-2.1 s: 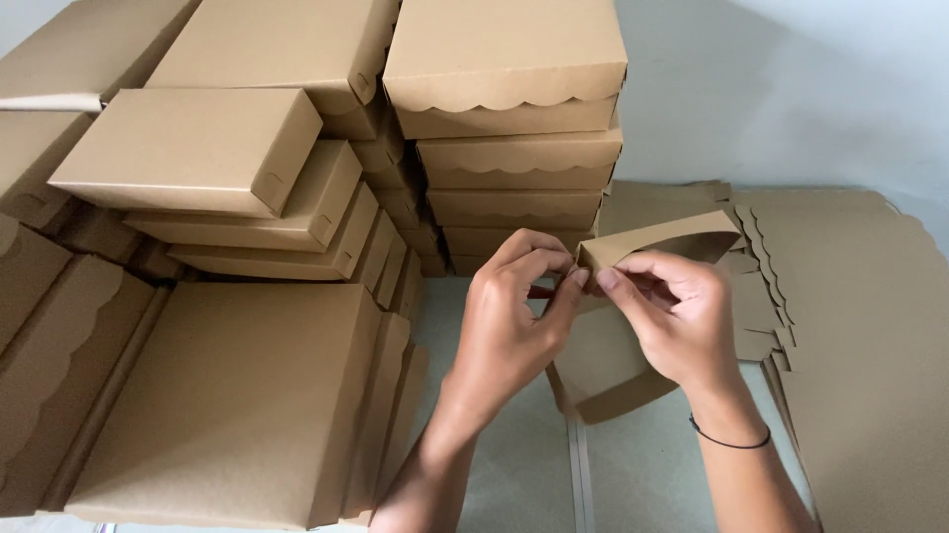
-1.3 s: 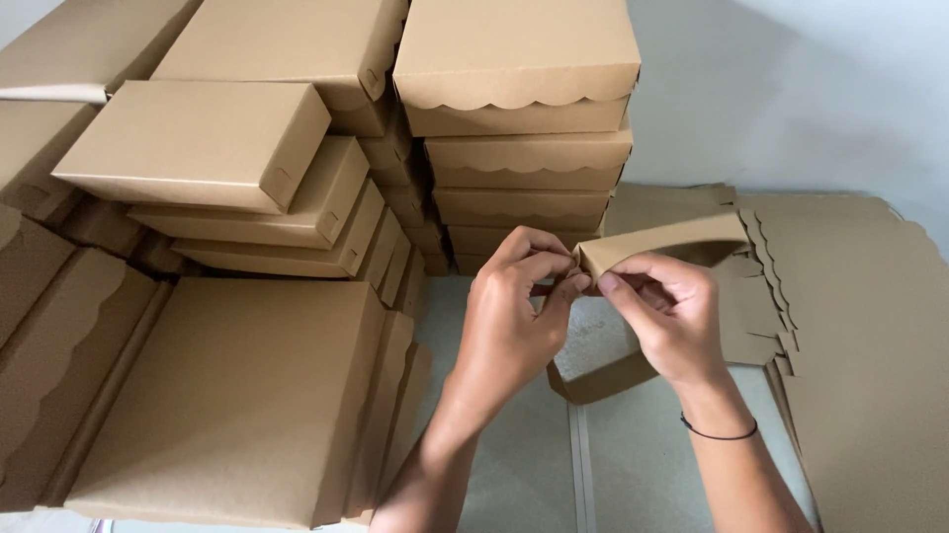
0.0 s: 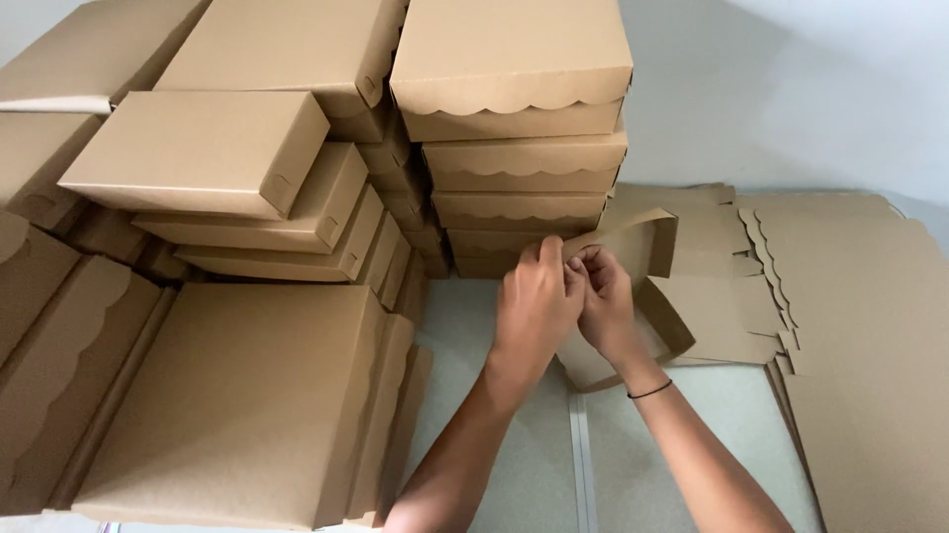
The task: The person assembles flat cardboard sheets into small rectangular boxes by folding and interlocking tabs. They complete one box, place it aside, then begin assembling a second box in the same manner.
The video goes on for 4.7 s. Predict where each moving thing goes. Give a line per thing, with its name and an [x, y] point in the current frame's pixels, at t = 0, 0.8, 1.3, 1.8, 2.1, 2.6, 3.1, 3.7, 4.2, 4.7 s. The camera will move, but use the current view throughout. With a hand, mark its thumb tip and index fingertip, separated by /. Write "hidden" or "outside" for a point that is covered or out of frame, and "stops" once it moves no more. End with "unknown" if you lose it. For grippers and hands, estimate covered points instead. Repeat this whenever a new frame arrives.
small brown cardboard box: [635, 296] [604, 324] [589, 310] [581, 328] [578, 343] [583, 341] [593, 348] [595, 346] [591, 358] [595, 359]
left hand: [566, 272]/[556, 253] [522, 268]/[528, 248] [499, 263]/[527, 260] [525, 345]/[532, 303] [534, 372]/[536, 317] [516, 357]/[492, 311] [543, 385]/[523, 338] [541, 385]/[526, 343] [530, 384]/[516, 333] [528, 395]/[548, 346]
right hand: [574, 261]/[566, 270] [574, 303]/[565, 286] [668, 287]/[671, 251] [650, 367]/[640, 319] [621, 405]/[636, 356] [632, 396]/[645, 353] [575, 362]/[567, 319] [565, 372]/[554, 333] [545, 388]/[541, 341] [567, 407]/[548, 364]

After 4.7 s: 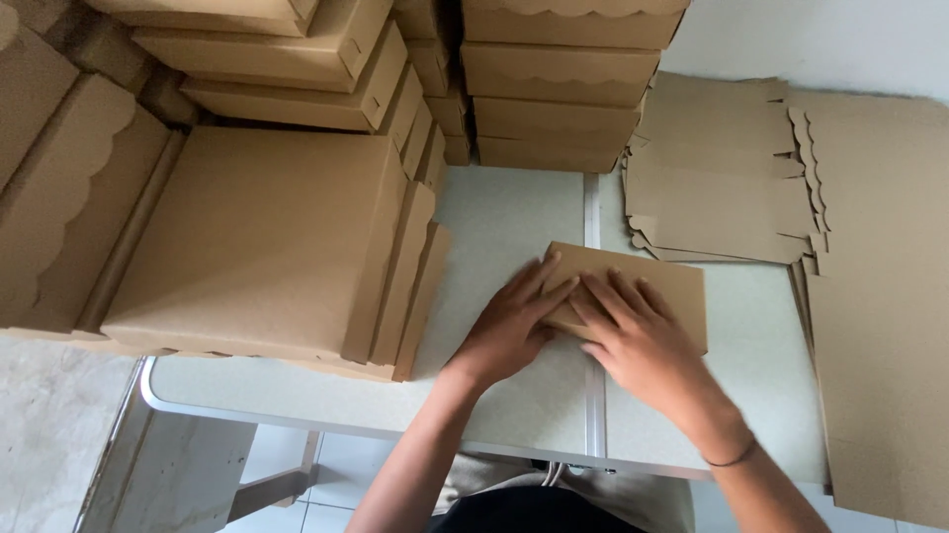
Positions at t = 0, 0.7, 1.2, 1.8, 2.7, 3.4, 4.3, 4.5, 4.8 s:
left hand: [551, 329]/[577, 279] [561, 316]/[572, 272] [563, 313]/[567, 273] [558, 312]/[570, 280] [599, 337]/[567, 268] [604, 334]/[596, 285] [606, 338]/[601, 292] [604, 338]/[604, 297] [572, 305]/[538, 258]
right hand: [588, 343]/[572, 298] [666, 358]/[685, 302] [667, 356]/[679, 305] [665, 355]/[681, 308] [665, 355]/[694, 304] [682, 336]/[679, 324] [661, 337]/[705, 287] [689, 312]/[692, 314] [676, 319]/[688, 292]

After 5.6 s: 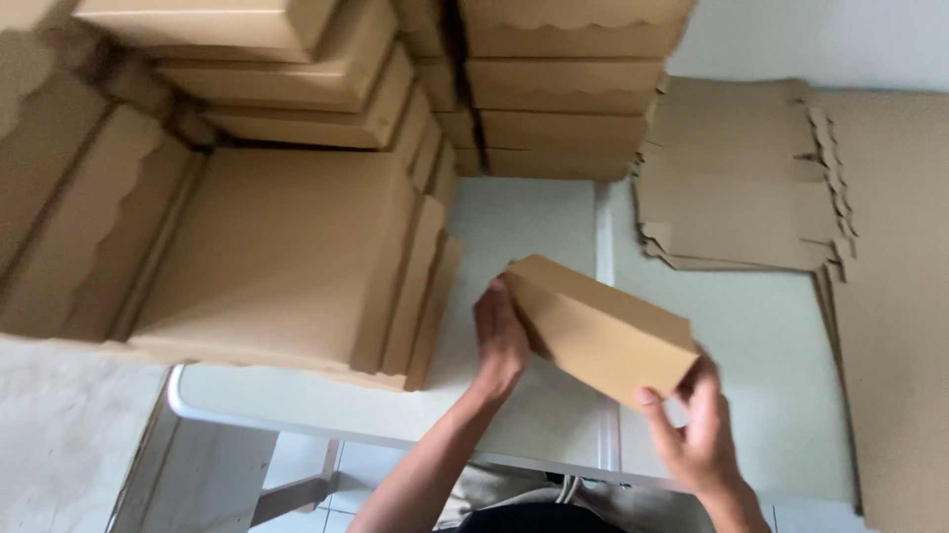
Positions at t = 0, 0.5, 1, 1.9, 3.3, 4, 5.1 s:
small brown cardboard box: [601, 329] [580, 221] [484, 216] [491, 208] stops
foldable brown cardboard box blank: [731, 175] [731, 175] [731, 175] [731, 175] [748, 152] [637, 312] [678, 263]
left hand: [490, 281]/[525, 283] [540, 289]/[550, 268] [584, 339]/[589, 345] [581, 341]/[583, 351] [589, 340]/[597, 349] [508, 300]/[513, 296] [551, 353]/[563, 350]
right hand: [647, 394]/[681, 338] [678, 261]/[728, 194] [542, 204]/[569, 195] [558, 209]/[582, 196] [777, 220]/[773, 225] [686, 396]/[671, 352] [651, 316]/[635, 264]

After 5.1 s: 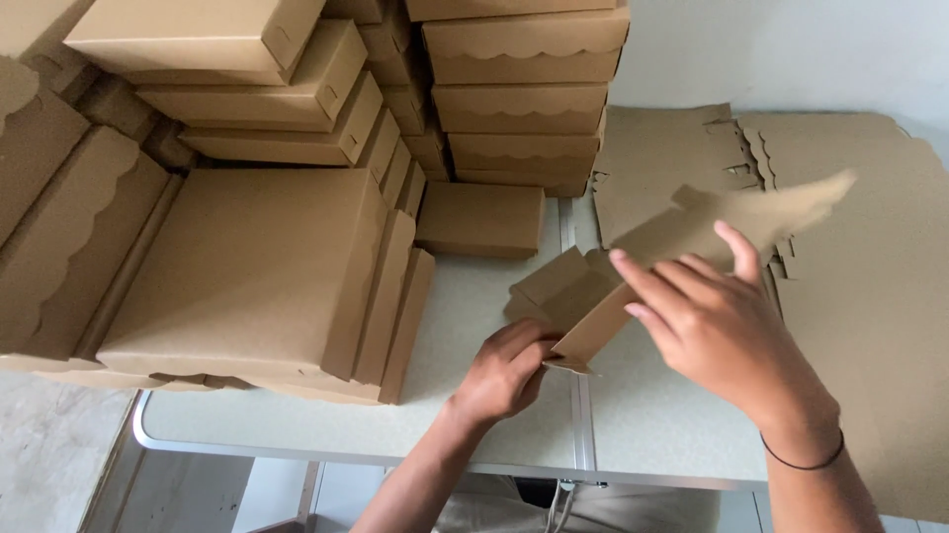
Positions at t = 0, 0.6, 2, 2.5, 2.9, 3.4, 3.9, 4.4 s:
foldable brown cardboard box blank: [652, 259] [615, 240] [636, 230] [635, 230] [628, 234] [636, 238] [627, 252] [609, 284]
left hand: [546, 350]/[557, 346] [554, 333]/[555, 349] [581, 360]/[585, 354] [583, 363]/[583, 351] [586, 370]/[585, 362] [598, 374]/[598, 356] [627, 366]/[612, 367] [618, 383]/[601, 362]
right hand: [634, 308]/[616, 261] [574, 299]/[546, 302] [598, 365]/[613, 359] [609, 366]/[611, 352] [602, 363]/[616, 368] [613, 376]/[627, 366] [609, 403]/[638, 382] [591, 424]/[616, 391]

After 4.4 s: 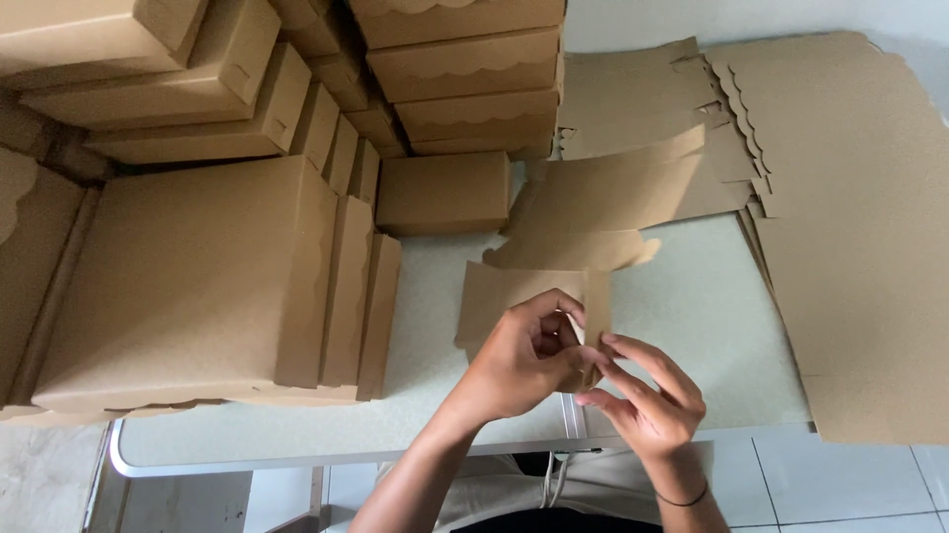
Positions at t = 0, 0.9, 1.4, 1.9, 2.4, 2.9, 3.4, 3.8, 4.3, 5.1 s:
foldable brown cardboard box blank: [578, 252] [567, 274] [565, 287] [560, 269] [612, 223] [598, 227] [598, 222] [591, 224] [593, 222] [606, 222]
left hand: [600, 354]/[580, 334] [558, 363]/[550, 377] [537, 374]/[534, 376] [529, 342]/[539, 338] [535, 225]/[542, 209] [534, 228]/[540, 217] [535, 228]/[541, 217] [539, 232]/[546, 223] [542, 244]/[548, 234] [566, 258]/[564, 245]
right hand: [577, 399]/[599, 361] [585, 385]/[594, 373] [591, 331]/[641, 301] [597, 319]/[606, 287] [586, 265]/[596, 219] [580, 270]/[605, 224] [580, 259]/[581, 230] [589, 270]/[570, 256] [592, 255]/[565, 254] [603, 245]/[651, 166]

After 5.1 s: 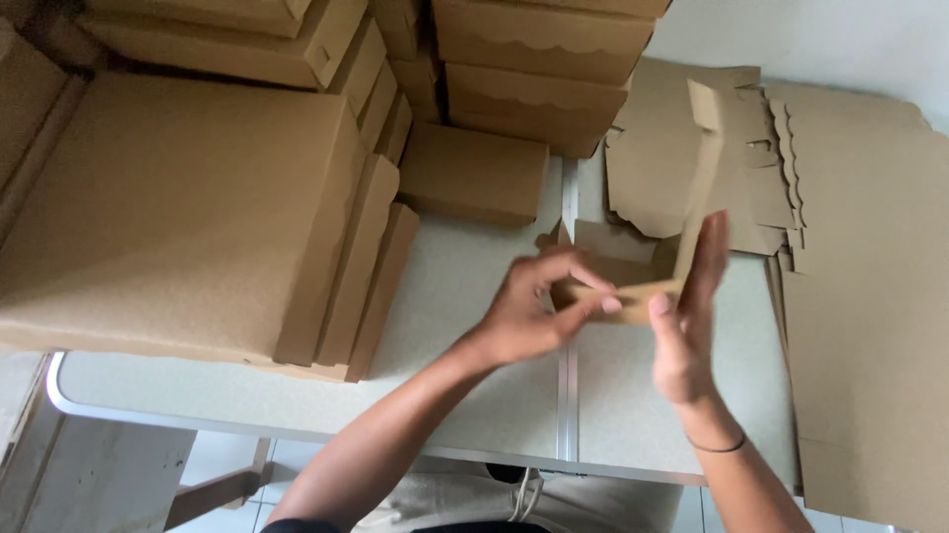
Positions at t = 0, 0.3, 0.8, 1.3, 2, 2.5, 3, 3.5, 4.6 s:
foldable brown cardboard box blank: [664, 269] [664, 269] [673, 278] [708, 235] [659, 247] [637, 260] [630, 255] [614, 245] [617, 251]
left hand: [612, 297]/[614, 284] [620, 298]/[633, 289] [638, 321]/[650, 314] [665, 362]/[678, 293] [642, 297]/[662, 278] [619, 292]/[622, 286] [644, 311]/[660, 283] [619, 281]/[626, 284] [627, 296]/[638, 275]
right hand: [654, 292]/[723, 218] [667, 306]/[708, 231] [602, 360]/[778, 281] [766, 315]/[758, 269] [619, 383]/[648, 317] [639, 371]/[649, 315] [675, 289]/[695, 256] [697, 301]/[662, 287] [665, 302]/[699, 283]

